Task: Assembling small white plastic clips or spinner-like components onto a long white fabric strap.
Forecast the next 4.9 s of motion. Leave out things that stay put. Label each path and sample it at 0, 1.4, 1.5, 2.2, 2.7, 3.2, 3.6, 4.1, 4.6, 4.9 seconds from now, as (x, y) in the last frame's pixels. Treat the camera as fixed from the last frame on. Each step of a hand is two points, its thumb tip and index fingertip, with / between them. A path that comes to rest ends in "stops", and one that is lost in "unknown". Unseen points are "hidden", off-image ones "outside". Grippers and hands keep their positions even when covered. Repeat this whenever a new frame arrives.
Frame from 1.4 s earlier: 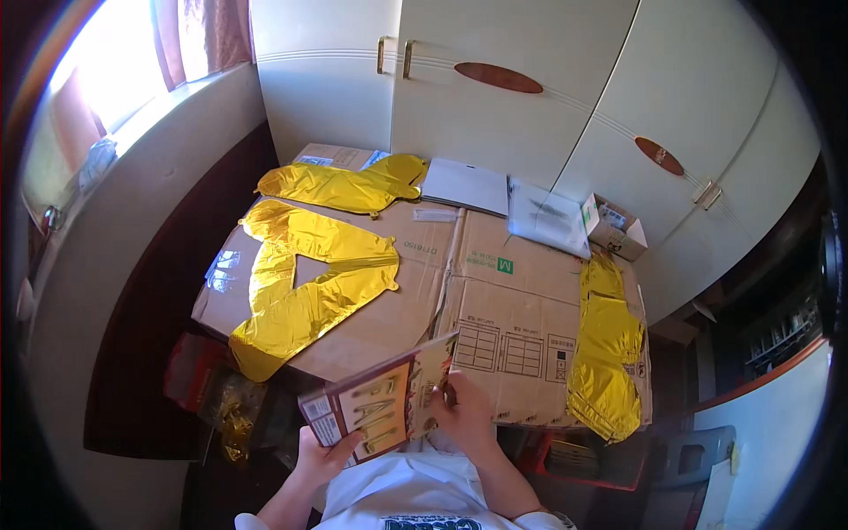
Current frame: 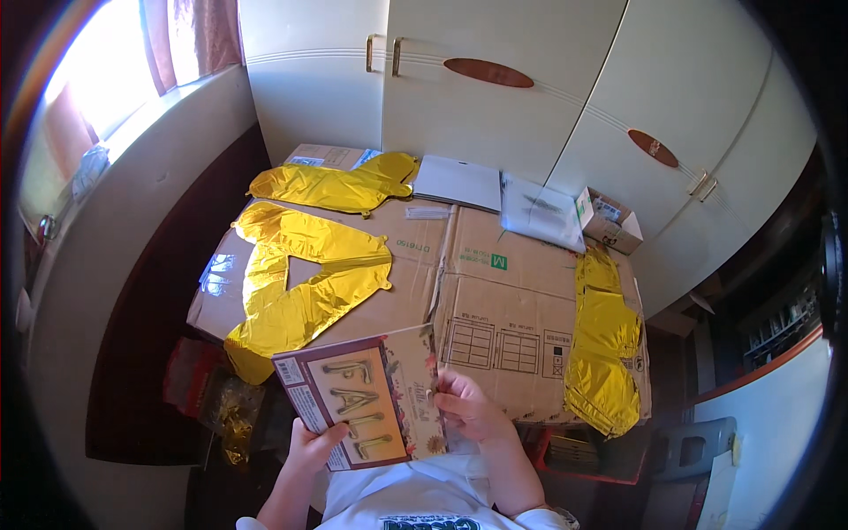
flat FALL balloon package with white back: (364, 397) (427, 186) (464, 174) (468, 178) (461, 181) stops
long bundle of white ribbon strands: hidden hidden hidden hidden hidden hidden (323, 455) (395, 460) (424, 465) (424, 476)
left hand: (344, 427)/(346, 407) (376, 236)/(388, 208) (424, 200)/(443, 177) (459, 190)/(466, 178) (470, 284)/(472, 266) (295, 431)/(307, 423) (224, 419)/(231, 414) (290, 430)/(289, 420) (356, 474)/(361, 462) (342, 484)/(344, 464)
right hand: (439, 397)/(430, 388) (479, 382)/(477, 393) (482, 381)/(481, 390) (470, 393)/(476, 395) (481, 375)/(479, 380) (312, 468)/(300, 454) (363, 474)/(354, 461) (478, 474)/(473, 455) (489, 475)/(495, 452) (510, 477)/(512, 469)

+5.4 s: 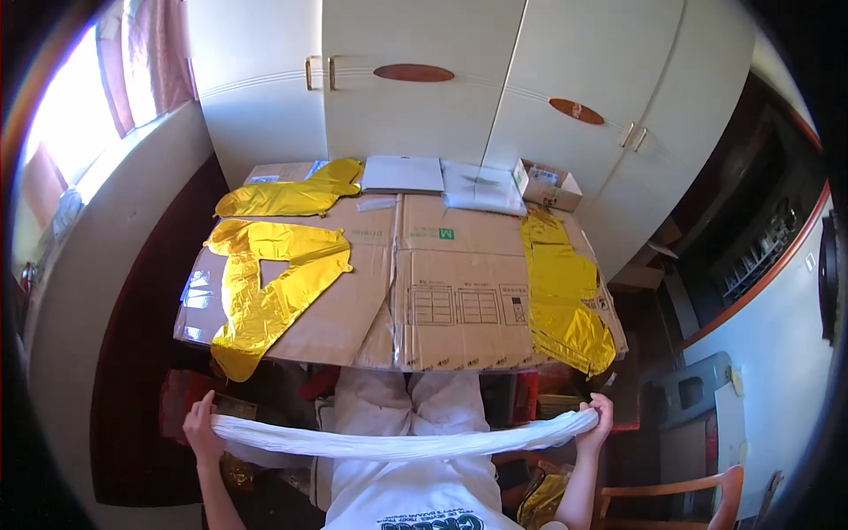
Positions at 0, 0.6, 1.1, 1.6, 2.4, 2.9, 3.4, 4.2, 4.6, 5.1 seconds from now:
long bundle of white ribbon strands: (404, 447) (329, 380) (477, 301) (447, 281) (406, 274) stops
white ribbon strand / small coil: hidden hidden hidden hidden hidden hidden hidden (424, 231) (432, 168) (399, 157)
left hand: (214, 417)/(212, 395) (132, 298)/(127, 285) (181, 234)/(181, 233) (191, 258)/(189, 257) (399, 247)/(398, 246) (390, 253)/(391, 251) (407, 278)/(404, 271) (422, 238)/(418, 233) (435, 175)/(431, 173) (372, 142)/(379, 137)
right hand: (580, 405)/(592, 398) (650, 371)/(651, 368) (664, 303)/(673, 301) (616, 291)/(613, 282) (421, 263)/(419, 260) (420, 278)/(418, 272) (420, 272)/(422, 269) (430, 236)/(432, 234) (442, 168)/(435, 177) (437, 192)/(436, 203)

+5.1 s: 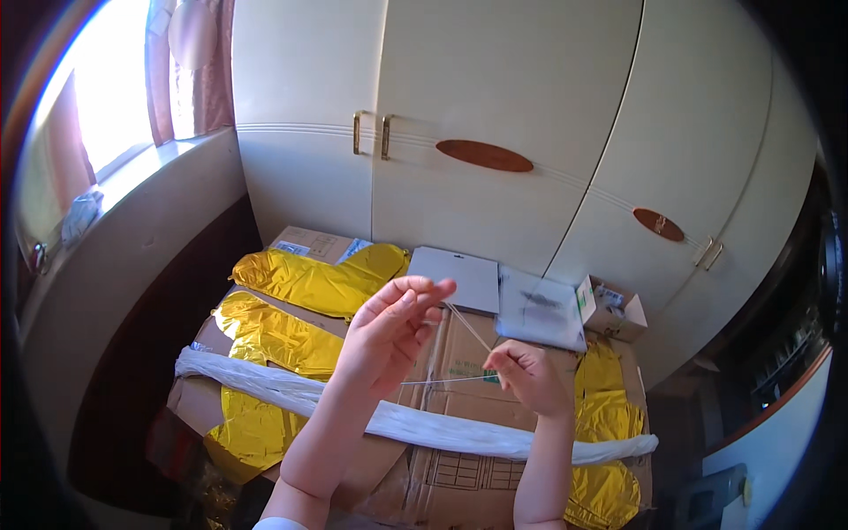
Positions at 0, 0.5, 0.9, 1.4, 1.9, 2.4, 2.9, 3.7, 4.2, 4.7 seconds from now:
white ribbon strand / small coil: (453, 310) (467, 297) (468, 301) (467, 296) (457, 351) (447, 343) (466, 309) (489, 358) (482, 341) (492, 358)
left hand: (418, 296)/(430, 287) (459, 335)/(474, 320) (453, 317)/(470, 319) (455, 309)/(463, 317) (460, 341)/(450, 357) (448, 327)/(453, 343) (453, 320)/(467, 316) (475, 359)/(483, 354) (476, 345)/(487, 340) (475, 358)/(485, 354)
right hand: (494, 358)/(490, 368) (477, 364)/(472, 372) (469, 366)/(472, 367) (469, 366)/(475, 369) (473, 365)/(477, 366) (476, 354)/(477, 355) (487, 362)/(481, 371) (507, 348)/(499, 349) (477, 373)/(474, 375) (499, 351)/(498, 352)

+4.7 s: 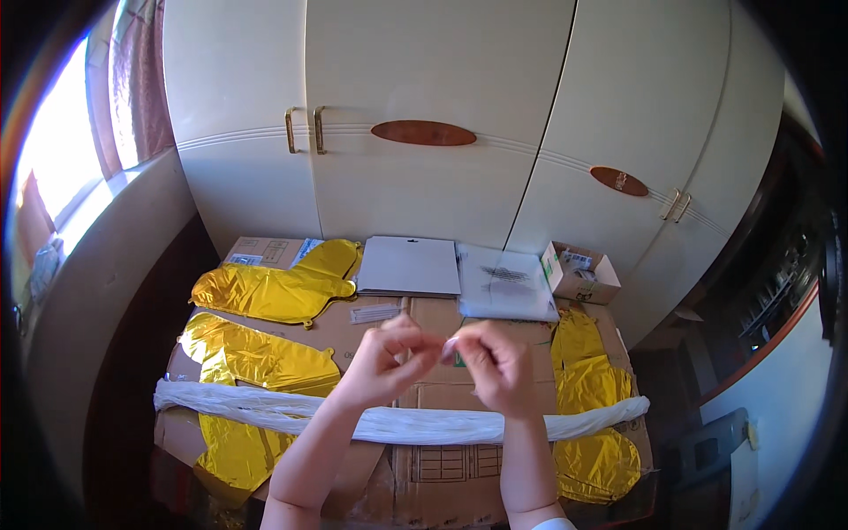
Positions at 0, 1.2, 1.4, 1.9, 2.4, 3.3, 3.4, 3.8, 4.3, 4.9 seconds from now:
white ribbon strand / small coil: (449, 348) (432, 349) (420, 323) (436, 344) (423, 323) (383, 325) stops
white ribbon strand / small coil: hidden hidden hidden hidden hidden hidden hidden hidden (418, 372) (436, 350)
left hand: (431, 351)/(441, 345) (422, 352)/(437, 345) (410, 333)/(426, 321) (431, 352)/(433, 346) (380, 310)/(373, 300) (340, 305)/(344, 301) (375, 325)/(373, 318) (392, 331)/(389, 323) (410, 371)/(406, 356) (428, 351)/(440, 354)
right hand: (454, 341)/(453, 341) (439, 338)/(440, 333) (428, 354)/(428, 346) (447, 348)/(437, 327) (437, 316)/(431, 307) (408, 384)/(406, 381) (404, 402)/(405, 398) (395, 424)/(400, 417) (419, 390)/(421, 392) (433, 352)/(425, 357)

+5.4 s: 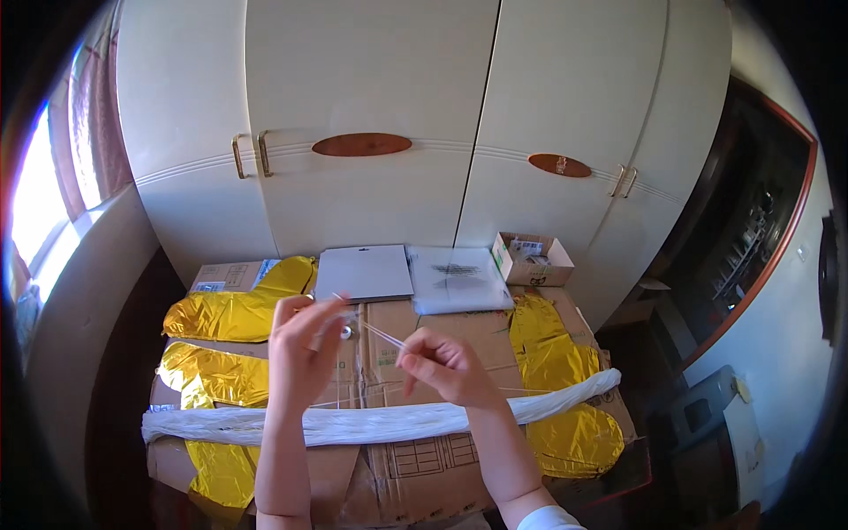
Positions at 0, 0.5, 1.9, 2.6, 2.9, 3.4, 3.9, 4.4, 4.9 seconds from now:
white ribbon strand / small coil: (362, 322) (376, 351) (408, 509) outside outside outside outside outside outside
left hand: (339, 320)/(338, 307) (367, 349)/(366, 331) outside/(408, 508) outside outside outside outside outside outside
right hand: (404, 361)/(400, 363) (396, 366)/(391, 370) outside outside outside outside outside outside outside

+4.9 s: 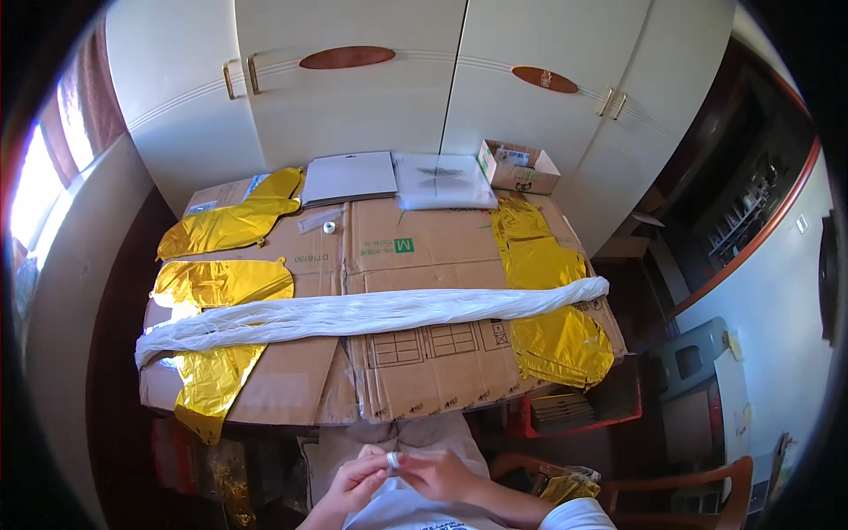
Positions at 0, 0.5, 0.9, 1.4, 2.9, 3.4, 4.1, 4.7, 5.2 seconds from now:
white ribbon strand / small coil: (394, 460) (393, 446) (398, 451) (395, 446) (337, 297) (349, 224) (331, 225) stops
left hand: (394, 477)/(400, 469) (391, 465)/(400, 444) (399, 463)/(398, 452) (394, 454)/(400, 453) (308, 432)/(286, 417) (298, 430)/(296, 424) (131, 502)/outside unknown
right hand: (402, 474)/(403, 469) (405, 461)/(401, 455) (404, 451)/(407, 447) (407, 444)/(405, 437) (346, 295)/(344, 289) (350, 219)/(351, 220) (337, 274)/(340, 275) (333, 306)/(338, 305) (336, 295)/(341, 297)

